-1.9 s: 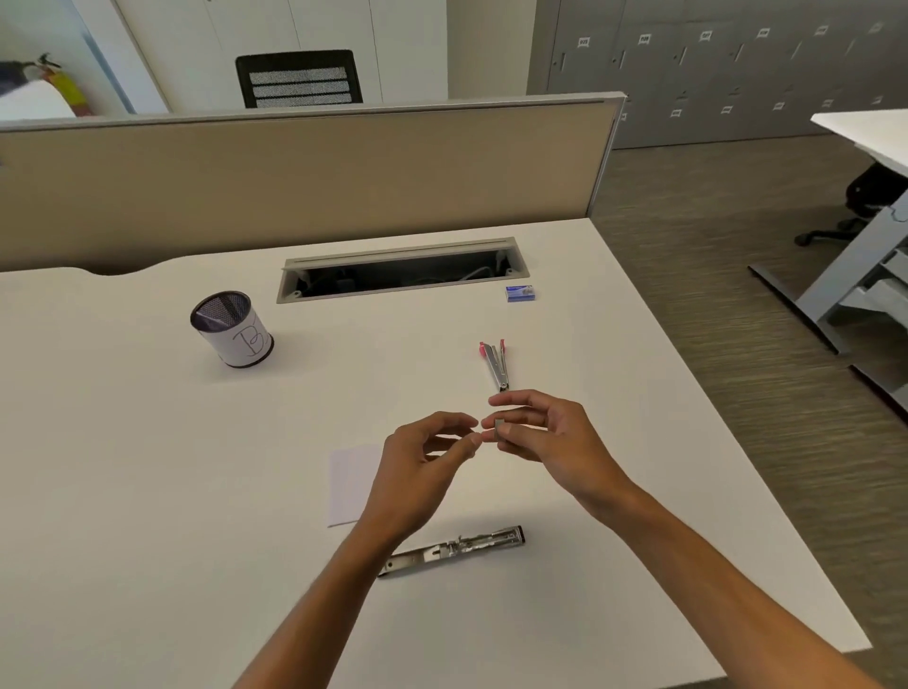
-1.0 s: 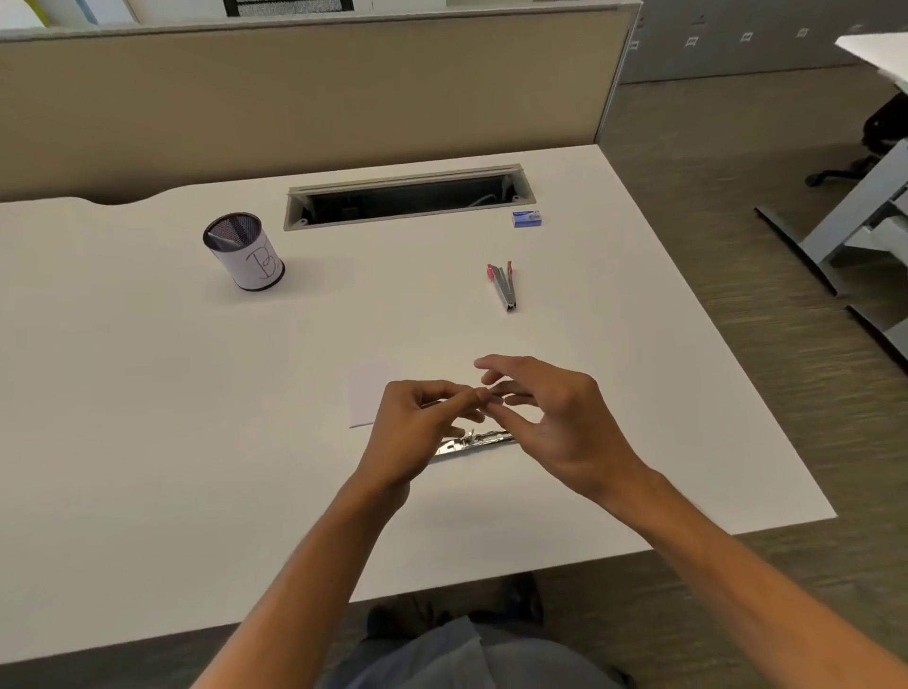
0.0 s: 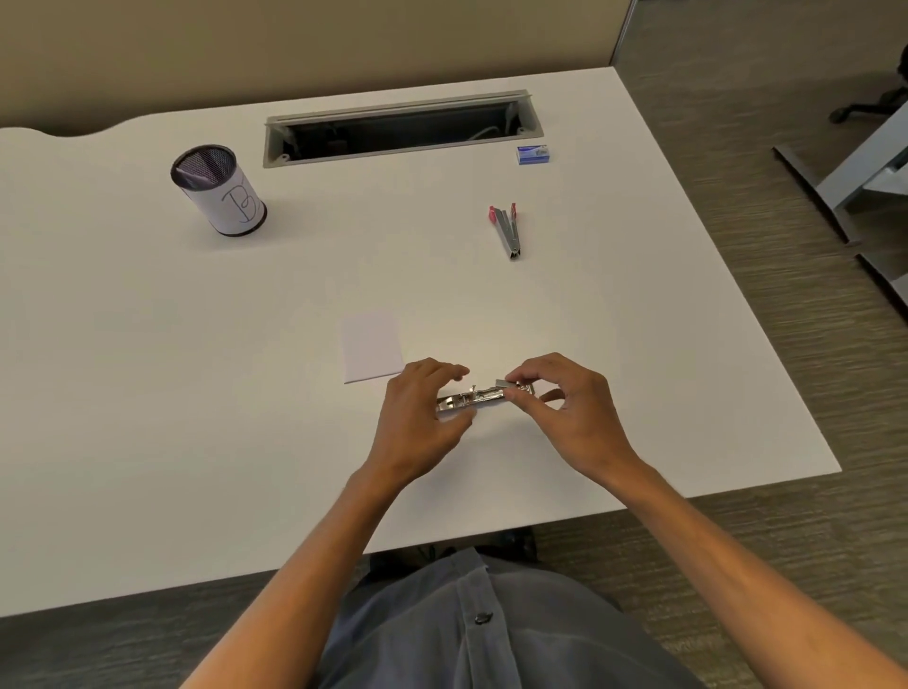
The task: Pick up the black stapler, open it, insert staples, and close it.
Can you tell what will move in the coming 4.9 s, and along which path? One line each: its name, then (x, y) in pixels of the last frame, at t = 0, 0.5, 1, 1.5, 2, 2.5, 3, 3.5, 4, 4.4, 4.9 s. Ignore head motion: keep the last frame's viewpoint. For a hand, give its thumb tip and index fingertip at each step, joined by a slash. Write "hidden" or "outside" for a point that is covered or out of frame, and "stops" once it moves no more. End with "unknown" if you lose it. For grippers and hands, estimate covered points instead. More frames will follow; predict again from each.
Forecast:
black and silver stapler: (471, 399) (464, 399) (464, 398) (464, 399) (466, 397) (487, 398) (479, 405) (470, 403) (465, 401) (485, 394) (498, 383)
strip of staples: (505, 384) (488, 396) (488, 395) (489, 394) (495, 388) hidden hidden hidden hidden hidden hidden
left hand: (473, 410)/(467, 378) (477, 400)/(477, 389) (475, 399)/(475, 387) (474, 399)/(476, 388) (479, 396)/(478, 385) (480, 395)/(486, 385) (492, 396)/(499, 383) (456, 419)/(454, 389) (416, 407)/(413, 395) (462, 398)/(453, 383) (503, 411)/(496, 350)
right hand: (508, 389)/(506, 379) (489, 402)/(486, 391) (493, 398)/(489, 391) (491, 397)/(487, 390) (493, 423)/(486, 401) (525, 420)/(527, 392) (527, 419)/(526, 394) (526, 407)/(522, 377) (525, 400)/(524, 388) (523, 406)/(524, 391) (514, 395)/(518, 384)

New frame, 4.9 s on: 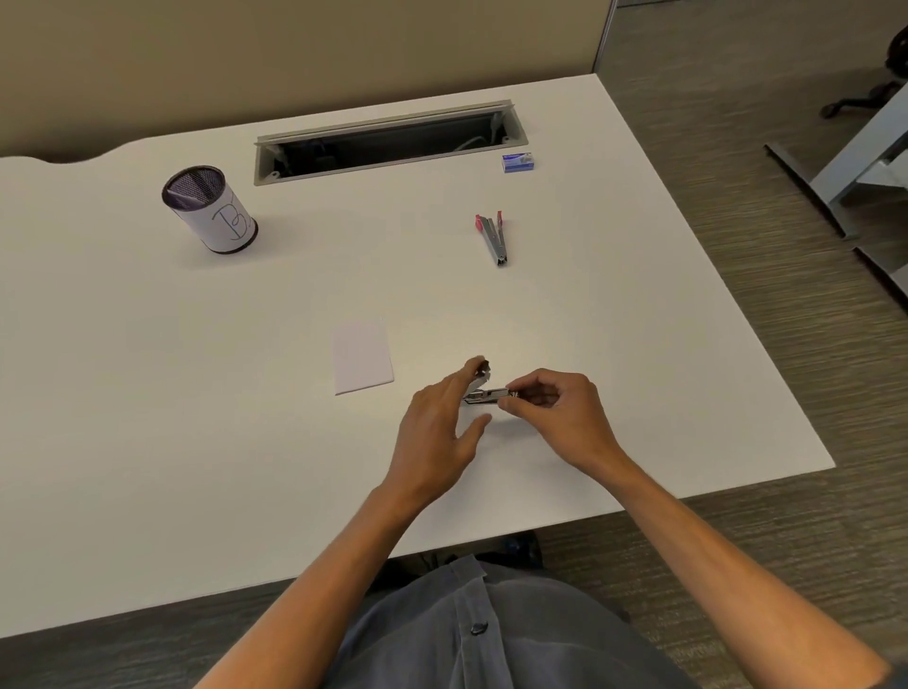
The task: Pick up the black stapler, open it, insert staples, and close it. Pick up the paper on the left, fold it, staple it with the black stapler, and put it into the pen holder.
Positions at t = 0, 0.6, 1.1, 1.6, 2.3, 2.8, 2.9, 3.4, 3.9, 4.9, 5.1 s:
black and silver stapler: (485, 389) (483, 387) (484, 394) (481, 383) (515, 387) (487, 412) (483, 415) stops
left hand: (491, 417)/(482, 357) (499, 409)/(502, 384) (490, 403)/(496, 385) (487, 407)/(492, 382) (423, 454)/(425, 412) (422, 452)/(424, 417) (422, 453)/(424, 417) (422, 454)/(424, 418) (421, 454)/(424, 416) (367, 416)/(375, 390) (364, 410)/(370, 386)
right hand: (502, 401)/(505, 390) (488, 388)/(469, 361) (482, 382)/(467, 368) (477, 379)/(464, 358) (491, 412)/(491, 374) (473, 432)/(467, 394) (469, 434)/(463, 394) (462, 439)/(458, 397) (462, 445)/(459, 403) (446, 450)/(450, 382) (430, 423)/(443, 377)

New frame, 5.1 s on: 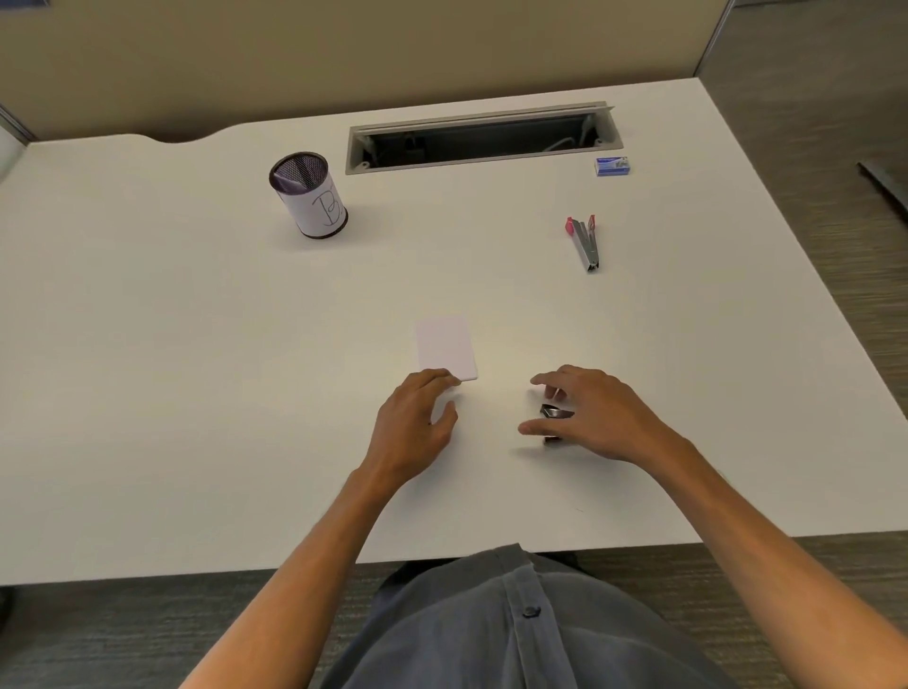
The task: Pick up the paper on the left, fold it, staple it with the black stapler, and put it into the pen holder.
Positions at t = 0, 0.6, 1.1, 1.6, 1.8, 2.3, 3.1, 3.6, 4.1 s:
small white paper: (445, 348) (445, 348) (444, 349) (443, 350) (445, 350) (452, 344) (512, 311) (539, 325) (543, 336)
left hand: (450, 405)/(456, 381) (436, 392)/(444, 368) (428, 365)/(423, 336) (435, 370)/(427, 326) (436, 367)/(428, 330) (436, 346)/(433, 321) (485, 305)/(484, 291) (520, 316)/(525, 316) (522, 304)/(533, 312)
right hand: (520, 426)/(530, 380) (508, 391)/(512, 368) (463, 366)/(468, 320) (454, 365)/(455, 317) (454, 363)/(454, 323) (460, 348)/(462, 330) (535, 301)/(528, 286) (547, 296)/(538, 304) (546, 306)/(540, 315)

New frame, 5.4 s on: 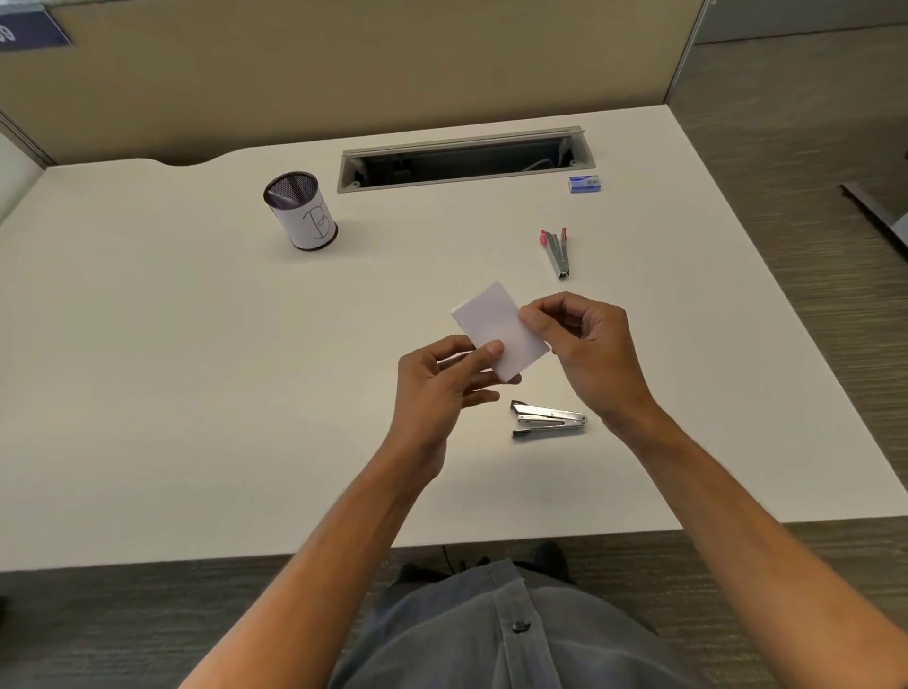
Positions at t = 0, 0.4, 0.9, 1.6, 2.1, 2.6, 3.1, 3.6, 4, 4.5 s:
black and silver stapler: (546, 419) (546, 419) (541, 417) (554, 385) (569, 380) (566, 377) (557, 371) (543, 380) stops
small white paper: (501, 331) (470, 342) (462, 353) (454, 345) (462, 343) (476, 342) (496, 343) (503, 349) (510, 353) (515, 347)
left hand: (496, 343)/(502, 340) (468, 355)/(470, 352) (460, 368)/(464, 368) (449, 359)/(454, 361) (454, 357)/(461, 355) (463, 351)/(472, 350) (475, 342)/(479, 321) (486, 348)/(494, 326) (490, 342)/(506, 329) (491, 330)/(518, 320)
right hand: (527, 310)/(520, 320) (527, 409)/(530, 379) (522, 438)/(521, 402) (544, 373)/(533, 384) (574, 343)/(520, 359) (553, 346)/(545, 356) (565, 325)/(517, 357) (535, 344)/(511, 367) (515, 350)/(508, 371) (525, 348)/(512, 362)

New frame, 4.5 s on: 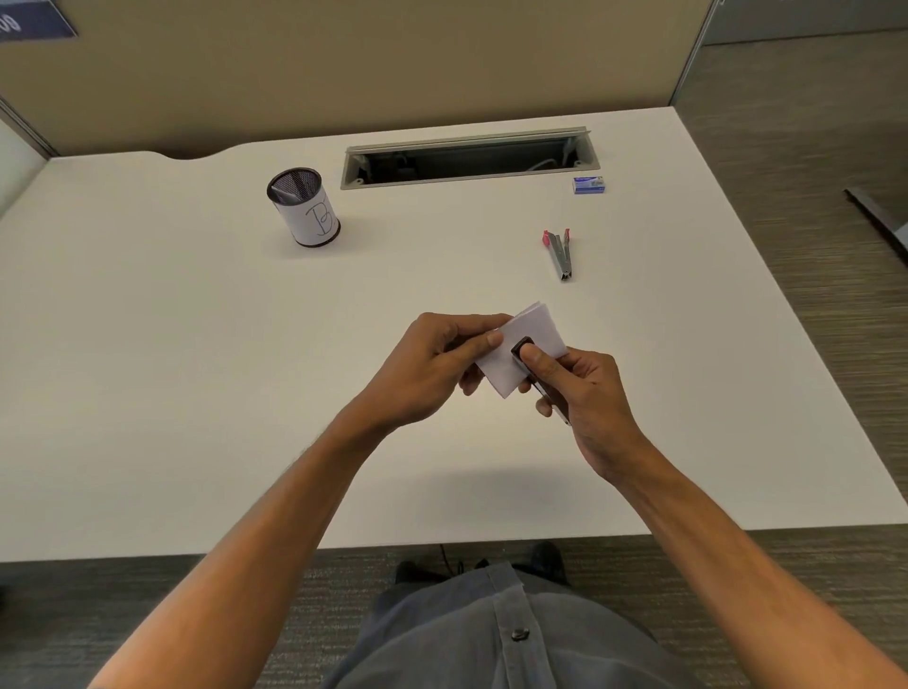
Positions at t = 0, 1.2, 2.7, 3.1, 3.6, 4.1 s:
black and silver stapler: (541, 378) (513, 309) (423, 261) stops
small white paper: (516, 348) (447, 322) (386, 289) (398, 282) (440, 296) (509, 281)
left hand: (493, 330)/(520, 321) (429, 334)/(432, 317) (370, 301)/(373, 285) (380, 295)/(387, 275) (416, 305)/(429, 286) (456, 286)/(471, 289)
right hand: (526, 349)/(513, 363) (492, 282)/(500, 278) (409, 228)/(449, 252) (447, 230)/(431, 258) (469, 285)/(464, 276) (552, 276)/(550, 273)

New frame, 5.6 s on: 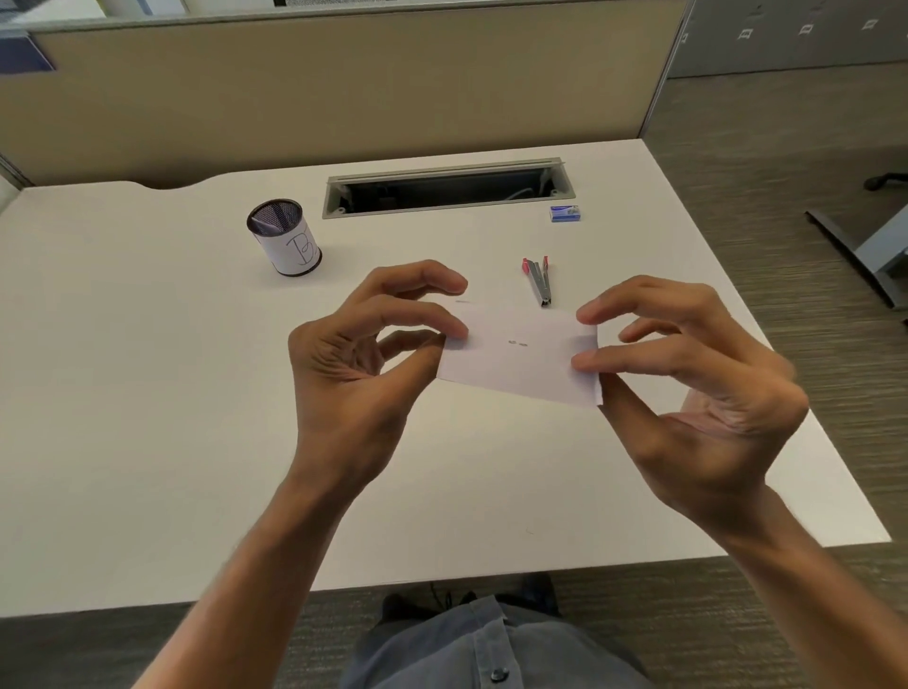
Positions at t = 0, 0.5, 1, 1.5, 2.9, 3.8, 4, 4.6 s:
small white paper: (518, 351) (502, 327) (424, 241) (326, 218) (259, 211) hidden hidden hidden
left hand: (439, 347)/(460, 337) (451, 322)/(450, 305) (370, 307)/(367, 278) (326, 322)/(329, 302) (307, 341)/(311, 329) (386, 373)/(389, 361) (412, 388)/(415, 375) (443, 407)/(445, 394)
right hand: (581, 349)/(580, 342) (554, 329)/(559, 318) (453, 257)/(461, 244) (346, 210)/(350, 207) (284, 196)/(292, 199) (450, 304)/(456, 294) (481, 343)/(485, 334) (516, 485)/(513, 469)

